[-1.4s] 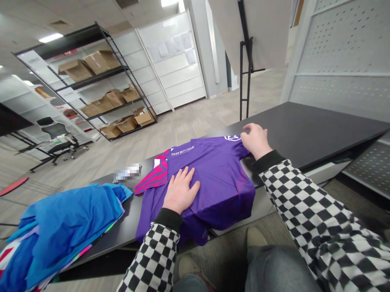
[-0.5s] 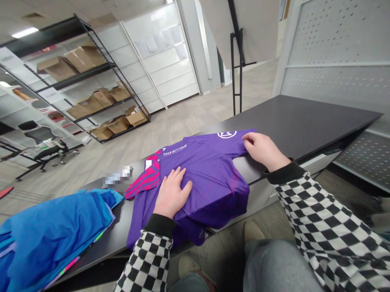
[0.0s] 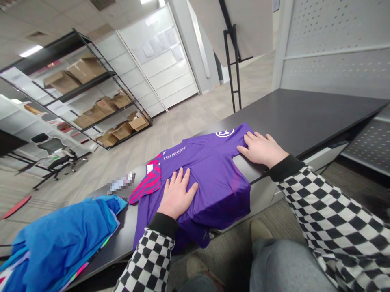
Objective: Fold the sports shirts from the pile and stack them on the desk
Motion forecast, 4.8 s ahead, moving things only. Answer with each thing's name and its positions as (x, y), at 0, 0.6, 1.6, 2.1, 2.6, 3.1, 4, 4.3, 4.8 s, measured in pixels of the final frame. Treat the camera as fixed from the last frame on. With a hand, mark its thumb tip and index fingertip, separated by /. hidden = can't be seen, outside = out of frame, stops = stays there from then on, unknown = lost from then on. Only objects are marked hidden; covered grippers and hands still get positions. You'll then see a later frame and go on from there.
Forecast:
purple sports shirt with pink striped sleeve: (199, 178) (223, 164) (215, 171) (226, 166) (218, 171) (225, 169) (215, 173) (217, 170) (213, 173)
left hand: (195, 183)/(188, 170) (226, 165)/(214, 156) (130, 177)/(126, 171) (191, 168)/(180, 162) (160, 181)/(155, 175) unknown
right hand: (239, 145)/(242, 137) (257, 129)/(260, 119) (259, 126)/(264, 119) (276, 115)/(274, 110) (266, 127)/(267, 119) (270, 126)/(272, 120) (205, 137)/(206, 130) (208, 135)/(208, 130) (205, 136)/(207, 129)

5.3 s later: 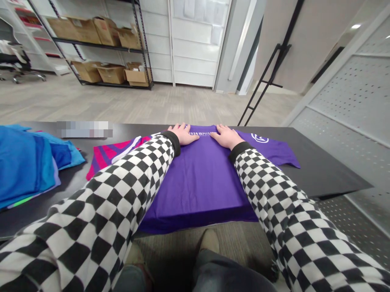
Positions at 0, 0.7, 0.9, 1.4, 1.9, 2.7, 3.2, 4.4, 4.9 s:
left hand: (201, 135)/(190, 125) (202, 138)/(193, 128) (203, 138)/(194, 128) (189, 147)/(182, 134) (163, 144)/(159, 135) (111, 181)/(114, 174) (87, 172)/(91, 179) (97, 180)/(95, 173) (105, 180)/(104, 173)

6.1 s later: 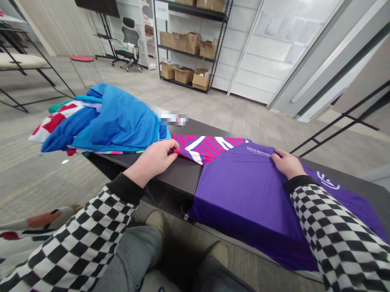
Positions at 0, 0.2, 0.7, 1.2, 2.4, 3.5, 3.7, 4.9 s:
purple sports shirt with pink striped sleeve: (252, 188) (252, 188) (252, 188) (251, 187) (242, 185) (246, 186) (249, 186) (239, 181)
left hand: (176, 153)/(179, 154) (174, 154)/(178, 154) (195, 171)/(195, 157) (218, 150)/(217, 146) (243, 153)/(233, 141) (244, 157)/(232, 139) (244, 159)/(234, 142) (249, 151)/(236, 142)
right hand: (272, 154)/(273, 151) (272, 154)/(274, 151) (272, 154)/(274, 152) (272, 154)/(273, 151) (268, 152)/(270, 148) (274, 183)/(281, 171) (278, 175)/(281, 165) (274, 146)/(276, 149)

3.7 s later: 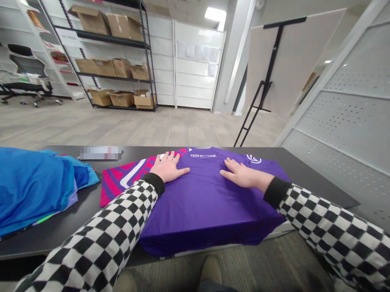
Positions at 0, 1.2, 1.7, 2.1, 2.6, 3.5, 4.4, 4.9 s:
left hand: (190, 169)/(179, 155) (192, 160)/(182, 154) (199, 154)/(193, 145) (198, 152)/(192, 144) (197, 153)/(189, 143) (195, 151)/(189, 143) (169, 241)/(174, 209) (185, 212)/(180, 190)
right hand: (219, 172)/(222, 161) (214, 146)/(218, 147) (215, 145)/(219, 147) (216, 144)/(221, 148) (216, 144)/(222, 147) (218, 145)/(225, 145) (219, 145)/(222, 143) (231, 216)/(230, 191)

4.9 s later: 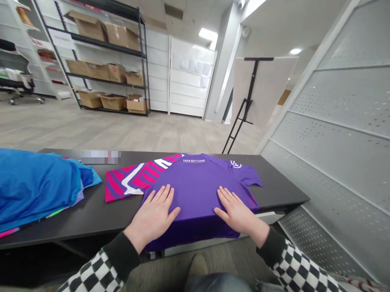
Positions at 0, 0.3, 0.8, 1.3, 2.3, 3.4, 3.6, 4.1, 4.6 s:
left hand: (177, 206)/(173, 189) (168, 212)/(164, 193) (149, 207)/(147, 191) (124, 187)/(120, 180) unknown
right hand: (214, 209)/(215, 190) (227, 208)/(228, 191) (242, 199)/(240, 188) (246, 175)/(247, 170) (239, 169)/(239, 165) (237, 170)/(240, 166) (230, 162)/(231, 161) (198, 162)/(200, 156) (196, 160)/(199, 153)

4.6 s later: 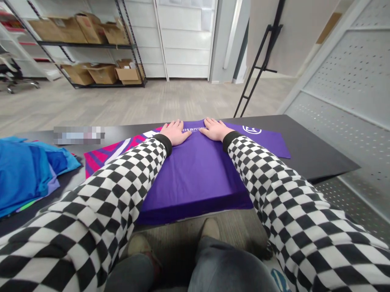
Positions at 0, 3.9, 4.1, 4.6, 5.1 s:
purple sports shirt with pink striped sleeve: (194, 166) (186, 170) stops
right hand: (198, 129)/(202, 120) (267, 193)/(265, 188) (251, 192)/(252, 190) (246, 205)/(243, 206) (250, 206)/(243, 208)

